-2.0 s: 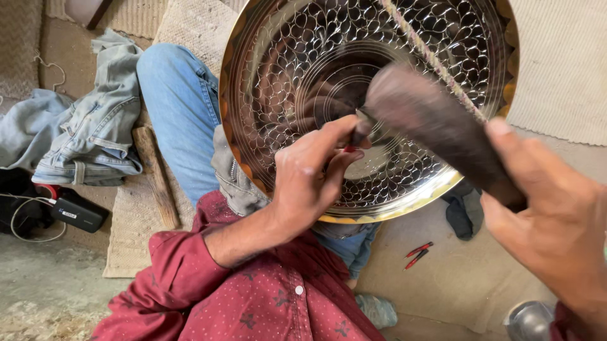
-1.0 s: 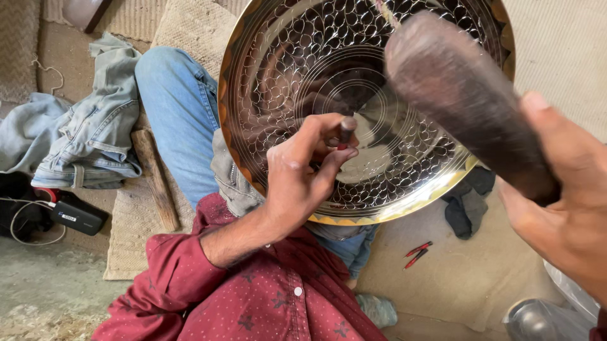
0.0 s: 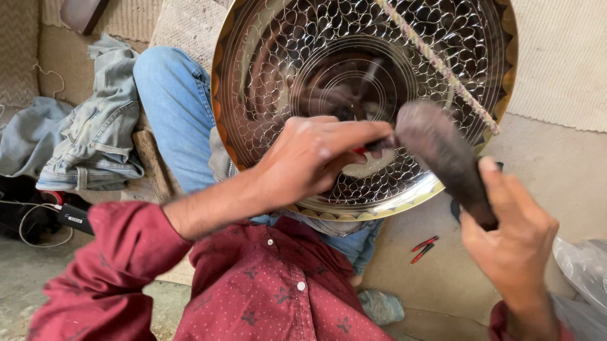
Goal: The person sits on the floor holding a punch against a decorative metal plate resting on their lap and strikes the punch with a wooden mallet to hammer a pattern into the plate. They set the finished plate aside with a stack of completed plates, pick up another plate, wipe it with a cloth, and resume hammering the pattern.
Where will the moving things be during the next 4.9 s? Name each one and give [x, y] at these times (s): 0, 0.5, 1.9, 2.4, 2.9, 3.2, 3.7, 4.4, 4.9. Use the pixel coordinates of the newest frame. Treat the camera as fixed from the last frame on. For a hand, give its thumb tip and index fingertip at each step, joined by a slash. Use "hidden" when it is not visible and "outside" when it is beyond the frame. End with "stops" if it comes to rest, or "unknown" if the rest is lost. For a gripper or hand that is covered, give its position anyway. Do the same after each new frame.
red and black metal punch: [377, 145] [339, 122] [398, 177] [387, 209] [398, 178] [396, 170] [353, 142] [393, 165] [391, 173]
dark wooden mallet: [448, 163] [438, 134] [467, 212] [450, 258] [509, 255] [514, 206] [434, 143] [489, 190] [491, 204]
left hand: [353, 150]/[389, 122] [346, 136]/[338, 106] [373, 180]/[426, 167] [369, 208]/[420, 227] [373, 185]/[431, 174] [375, 176]/[421, 159] [346, 152]/[362, 112] [358, 168]/[416, 154] [365, 180]/[411, 161]
right hand: [471, 202]/[489, 157] [467, 182]/[494, 123] [427, 241]/[493, 226] [404, 239]/[447, 250] [436, 239]/[527, 259] [439, 232]/[507, 208] [491, 194]/[492, 128] [440, 225]/[505, 204] [431, 232]/[487, 208]

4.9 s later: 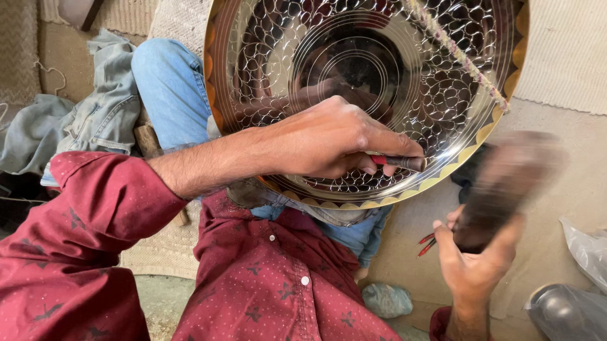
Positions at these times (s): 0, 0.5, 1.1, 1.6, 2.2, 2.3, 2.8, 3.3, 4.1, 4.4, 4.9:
red and black metal punch: [396, 162] [395, 159] [394, 151] [394, 167] [354, 135] [348, 131] [353, 131] [385, 148] [388, 165] [360, 137] [358, 143]
dark wooden mallet: [501, 192] [456, 185] [479, 189] [461, 195] [435, 132] [455, 104] [457, 107] [501, 136] [496, 178] [476, 146] [436, 138]
left hand: [369, 170]/[417, 149] [369, 164]/[423, 146] [373, 167]/[413, 135] [369, 171]/[424, 156] [340, 149]/[356, 108] [346, 146]/[352, 111] [349, 149]/[352, 117] [374, 157]/[402, 130] [370, 175]/[412, 149] [344, 154]/[368, 114] [340, 161]/[362, 121]
right hand: [439, 222]/[497, 197] [438, 224]/[503, 192] [431, 219]/[490, 191] [446, 222]/[476, 214] [487, 175]/[488, 111] [487, 170]/[489, 95] [517, 171]/[509, 102] [475, 203]/[514, 148] [446, 220]/[482, 189] [482, 188]/[534, 129] [494, 188]/[497, 124]

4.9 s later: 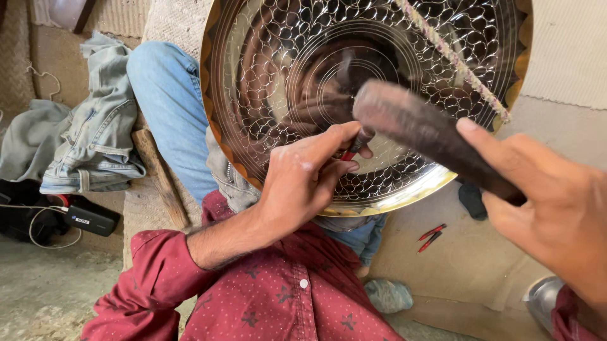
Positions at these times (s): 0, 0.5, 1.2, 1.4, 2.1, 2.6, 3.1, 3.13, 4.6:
red and black metal punch: [357, 145] [347, 147] [382, 158] [390, 173] [386, 197] [357, 148] [354, 148] [348, 151] [384, 175]
dark wooden mallet: [434, 137] [426, 144] [456, 158] [452, 190] [479, 230] [482, 140] [456, 131] [428, 155] [476, 199]
left hand: [339, 163]/[360, 124] [345, 159]/[347, 120] [357, 171]/[391, 144] [369, 185]/[412, 161] [349, 194]/[387, 197] [346, 166]/[364, 128] [339, 165]/[360, 126] [339, 165]/[358, 127] [360, 187]/[404, 160]
right hand: [492, 187]/[495, 123] [483, 194]/[470, 122] [457, 210]/[480, 159] [441, 226]/[478, 196] [418, 233]/[487, 226] [466, 197]/[537, 134] [477, 203]/[478, 159] [477, 202]/[477, 150] [435, 236]/[478, 192]

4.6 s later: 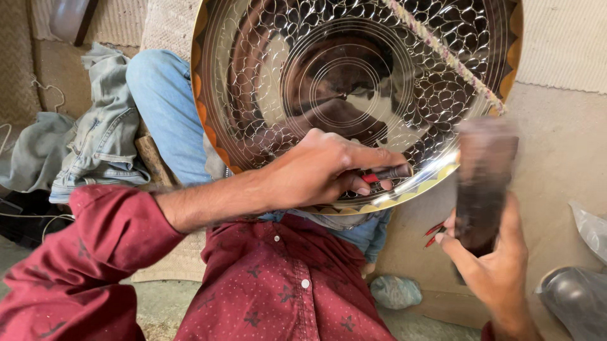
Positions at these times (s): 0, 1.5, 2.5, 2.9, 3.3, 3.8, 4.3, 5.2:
red and black metal punch: [386, 173] [374, 170] [363, 154] [375, 161] [387, 186] [383, 210] [394, 191] [365, 153]
dark wooden mallet: [482, 194] [441, 187] [466, 145] [555, 168] [478, 201] [437, 238] [450, 234] [455, 160]
left hand: [362, 186]/[405, 157] [347, 185]/[385, 149] [355, 174]/[368, 136] [361, 182]/[386, 144] [367, 200]/[408, 173] [360, 222]/[410, 209] [368, 194]/[411, 195] [354, 178]/[370, 128]
right hand: [440, 233]/[483, 186] [455, 226]/[486, 181] [493, 201]/[502, 134] [482, 218]/[504, 199] [435, 243]/[470, 204] [410, 250]/[457, 237] [410, 244]/[462, 232] [476, 206]/[490, 141]

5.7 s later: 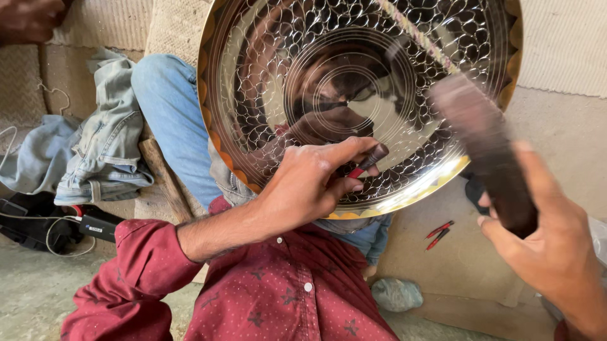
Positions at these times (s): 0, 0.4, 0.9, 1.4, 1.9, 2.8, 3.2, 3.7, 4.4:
red and black metal punch: [368, 161] [376, 185] [376, 198] [375, 197] [371, 206] [124, 108] [194, 127] [218, 135] [228, 112]
dark wooden mallet: [486, 153] [459, 197] [472, 228] [432, 223] [433, 228] [400, 228] [406, 231] stops
braided rope: [429, 45] [429, 45] [429, 45] [429, 45] [429, 45] [429, 45] [417, 8] [470, 37] outside
left hand: [359, 184]/[376, 137] [358, 196]/[399, 170] [352, 207]/[408, 186] [356, 214]/[401, 189] [339, 210]/[401, 203] [144, 107]/[118, 80] [202, 125]/[195, 101] [238, 132]/[238, 125] [249, 109]/[241, 102]
right hand: [482, 220]/[511, 144] [437, 233]/[484, 193] [425, 247]/[469, 225] [420, 250]/[469, 226] [412, 252]/[461, 235] [406, 195]/[434, 181] [434, 129]/[455, 114] outside [494, 103]/[469, 112]

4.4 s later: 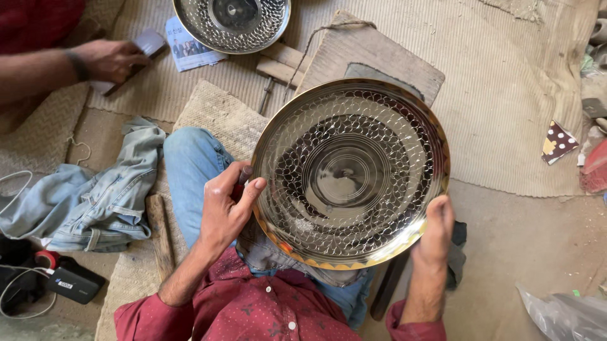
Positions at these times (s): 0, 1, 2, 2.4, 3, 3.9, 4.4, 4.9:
engraved metal plate with gold rim: [350, 174] [350, 171] [495, 152] [464, 99] [277, 70] [227, 15] outside outside
red and black metal punch: [243, 178] [244, 177] [241, 180] [238, 182] [213, 161] [219, 91] [236, 2] hidden
left hand: [261, 178]/[254, 171] [258, 173]/[255, 164] [255, 177]/[258, 169] [259, 179]/[262, 169] [236, 146]/[236, 143] [221, 55]/[216, 63] outside outside
right hand: [443, 192]/[426, 197] [445, 204]/[416, 181] [526, 332]/[584, 295] [576, 230]/[581, 156] [387, 32]/[337, 30] [376, 43]/[373, 40] [372, 50]/[369, 49] [375, 54]/[371, 55]

